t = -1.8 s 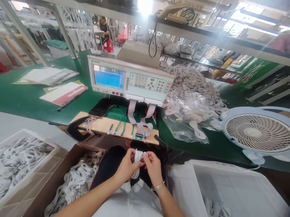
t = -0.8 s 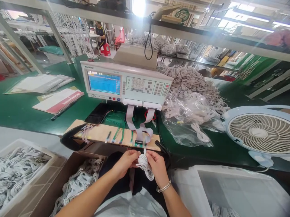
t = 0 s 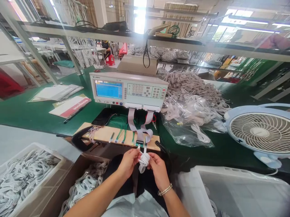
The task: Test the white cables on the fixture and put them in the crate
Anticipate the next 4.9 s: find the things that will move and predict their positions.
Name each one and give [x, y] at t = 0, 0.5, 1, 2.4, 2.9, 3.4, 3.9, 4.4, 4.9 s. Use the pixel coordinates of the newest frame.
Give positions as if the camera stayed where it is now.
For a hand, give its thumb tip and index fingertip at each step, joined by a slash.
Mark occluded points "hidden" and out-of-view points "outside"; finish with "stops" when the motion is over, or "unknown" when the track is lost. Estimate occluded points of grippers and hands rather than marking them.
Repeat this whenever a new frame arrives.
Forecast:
coiled white cable: hidden hidden hidden hidden hidden [233, 201] [143, 181] [142, 177] [147, 172]
coiled white cable: hidden hidden hidden hidden hidden outside [165, 204] [152, 171] [155, 180]
right hand: [149, 155]/[145, 155] [148, 155]/[145, 154] [145, 150]/[142, 153] [214, 188]/[211, 188] [199, 199]/[201, 193] outside/[241, 206] [166, 180]/[158, 176] [148, 167]/[146, 159] [146, 154]/[146, 155]

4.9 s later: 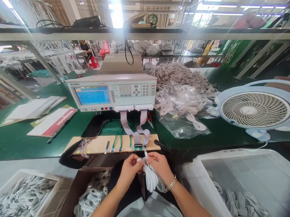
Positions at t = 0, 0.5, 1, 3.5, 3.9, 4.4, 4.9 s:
coiled white cable: [160, 183] [158, 180] [160, 183] [140, 189] [137, 176] [140, 181] [146, 174]
left hand: [143, 161]/[140, 163] [139, 157]/[138, 161] [140, 157]/[138, 161] [128, 190]/[126, 177] [138, 169]/[141, 164] [141, 167]/[143, 163] [140, 160]/[140, 162]
right hand: [147, 158]/[146, 158] [145, 156]/[145, 158] [146, 157]/[147, 159] [134, 163]/[132, 170] [140, 166]/[138, 160] [146, 172]/[143, 167] [145, 158]/[144, 159]

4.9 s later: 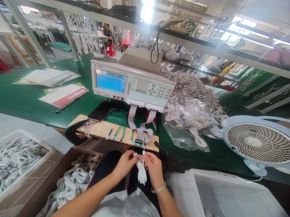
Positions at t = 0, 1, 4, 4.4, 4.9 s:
coiled white cable: [141, 170] [141, 163] hidden hidden hidden
coiled white cable: hidden hidden [240, 216] [146, 183] [134, 172]
coiled white cable: hidden hidden outside [153, 212] [162, 178]
left hand: [139, 155]/[137, 158] [139, 149]/[137, 153] [155, 200]/[155, 187] [153, 177]/[155, 173] [137, 160]/[140, 156]
right hand: [144, 155]/[142, 155] [149, 157]/[146, 154] outside/[228, 206] [152, 200]/[151, 168] [140, 165]/[140, 156]

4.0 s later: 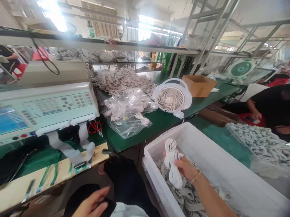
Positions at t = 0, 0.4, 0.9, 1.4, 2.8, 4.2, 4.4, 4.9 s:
coiled white cable: [170, 153] [87, 200] [76, 199] [89, 188] [85, 181] hidden hidden hidden
coiled white cable: [175, 172] outside [106, 178] [99, 189] [99, 182] [82, 203] [75, 198] [82, 190]
left hand: [111, 201]/[111, 189] [90, 188]/[99, 179] [75, 183]/[86, 174] [80, 178]/[84, 169] [76, 169]/[79, 171] outside/[72, 200] [80, 193]/[85, 180] [85, 189]/[85, 176]
right hand: [172, 161]/[165, 152] [96, 210]/[91, 179] [81, 186]/[79, 176] [87, 174]/[88, 172] [91, 165]/[91, 164] [74, 178]/[74, 188] [74, 176]/[75, 176] [88, 178]/[90, 169]

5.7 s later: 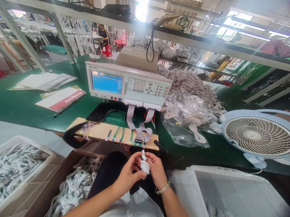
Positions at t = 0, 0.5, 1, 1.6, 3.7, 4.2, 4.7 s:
coiled white cable: [145, 165] [144, 164] [145, 164] [142, 160] hidden hidden hidden
coiled white cable: hidden hidden hidden hidden hidden outside [143, 183]
coiled white cable: hidden hidden hidden hidden hidden outside [149, 197]
left hand: [145, 173]/[142, 154] [139, 153]/[140, 156] [137, 165]/[139, 159] [139, 148]/[138, 151] unknown

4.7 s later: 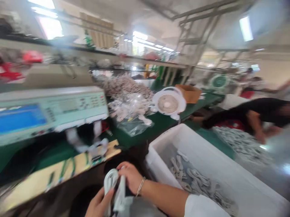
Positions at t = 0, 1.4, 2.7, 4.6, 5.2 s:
coiled white cable: [110, 187] [109, 173] [103, 168] hidden hidden
coiled white cable: [121, 193] [120, 176] hidden [95, 176] [102, 182]
left hand: [112, 186]/[110, 182] [105, 178]/[108, 166] [97, 161]/[97, 167] [91, 179]/[98, 180] [102, 170]/[106, 168]
right hand: [118, 171]/[119, 170] [109, 162]/[109, 167] [105, 164]/[104, 163] [80, 214]/outside [108, 169]/[106, 165]

